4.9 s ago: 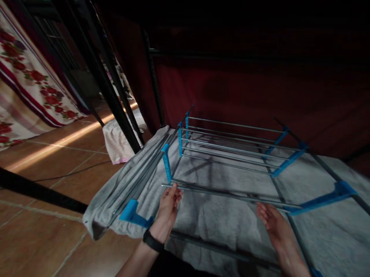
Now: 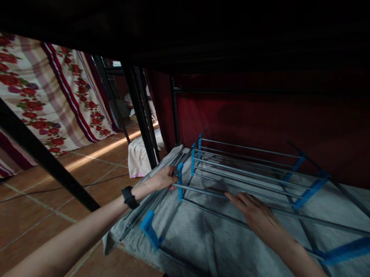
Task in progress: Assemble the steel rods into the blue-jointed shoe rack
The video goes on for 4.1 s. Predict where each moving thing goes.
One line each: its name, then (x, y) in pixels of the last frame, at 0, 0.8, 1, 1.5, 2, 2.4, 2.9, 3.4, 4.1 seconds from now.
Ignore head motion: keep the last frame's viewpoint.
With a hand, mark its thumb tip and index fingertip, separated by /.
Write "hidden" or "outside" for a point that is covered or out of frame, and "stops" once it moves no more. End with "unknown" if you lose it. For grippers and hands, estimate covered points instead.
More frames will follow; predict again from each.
steel rod: (246, 202) (244, 202) (243, 201) (243, 196) stops
left hand: (178, 181)/(177, 178) (181, 180)/(182, 170) unknown
right hand: (250, 211)/(225, 196) (253, 212)/(226, 196) (254, 212)/(227, 196) (251, 206)/(227, 190) (249, 198)/(229, 184) (245, 196)/(229, 184) (245, 197)/(229, 185) stops

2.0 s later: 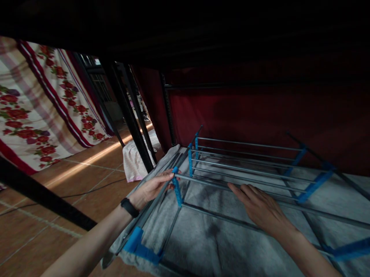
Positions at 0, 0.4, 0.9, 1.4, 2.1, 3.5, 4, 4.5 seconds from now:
right hand: (252, 199)/(230, 186) (248, 197)/(230, 185) (248, 198)/(229, 187) (248, 199)/(228, 187) (246, 198)/(228, 187) (274, 198)/(276, 201) (276, 201)/(277, 205) (268, 198)/(269, 200)

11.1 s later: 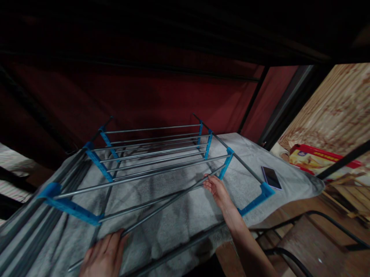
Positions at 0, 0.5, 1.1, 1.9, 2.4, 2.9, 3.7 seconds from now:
steel shoe rack with blue joints: (165, 172) (165, 172) (165, 172) (165, 172) (164, 178) (161, 178) (158, 178)
steel rod: (168, 203) (166, 193) (161, 189) (166, 186) (169, 186) (167, 187) (165, 186)
left hand: (123, 242)/(124, 232) (114, 222)/(125, 206) (113, 216)/(126, 201) (118, 211)/(127, 195) (84, 223)/(69, 218) (60, 217)/(79, 210) (41, 210)/(71, 210)
right hand: (209, 177)/(207, 177) (209, 179)/(208, 178) (204, 181)/(202, 181) (159, 198)/(146, 193) (160, 194)/(145, 193) stops

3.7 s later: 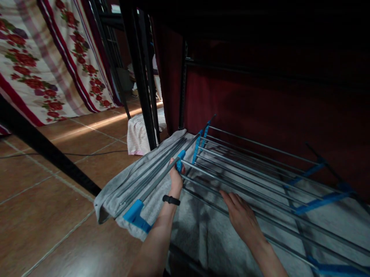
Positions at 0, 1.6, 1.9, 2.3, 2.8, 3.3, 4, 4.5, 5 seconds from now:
left hand: (172, 158)/(179, 168) (170, 158)/(179, 160) (172, 158)/(179, 160) unknown
right hand: (235, 207)/(221, 194) (185, 177)/(181, 169) (185, 178)/(181, 170) (185, 175)/(182, 168) (185, 177)/(181, 169) (189, 186)/(184, 174) (204, 177)/(199, 169) (203, 176)/(199, 168) (203, 175)/(199, 171)

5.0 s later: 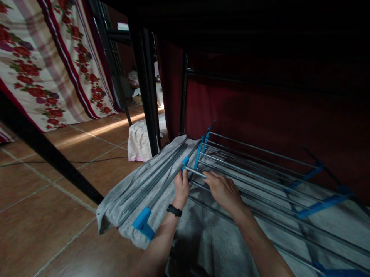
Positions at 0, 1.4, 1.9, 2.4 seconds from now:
steel shoe rack with blue joints: (243, 195) (245, 194) (258, 202) (251, 200)
right hand: (206, 180)/(202, 177) outside outside outside

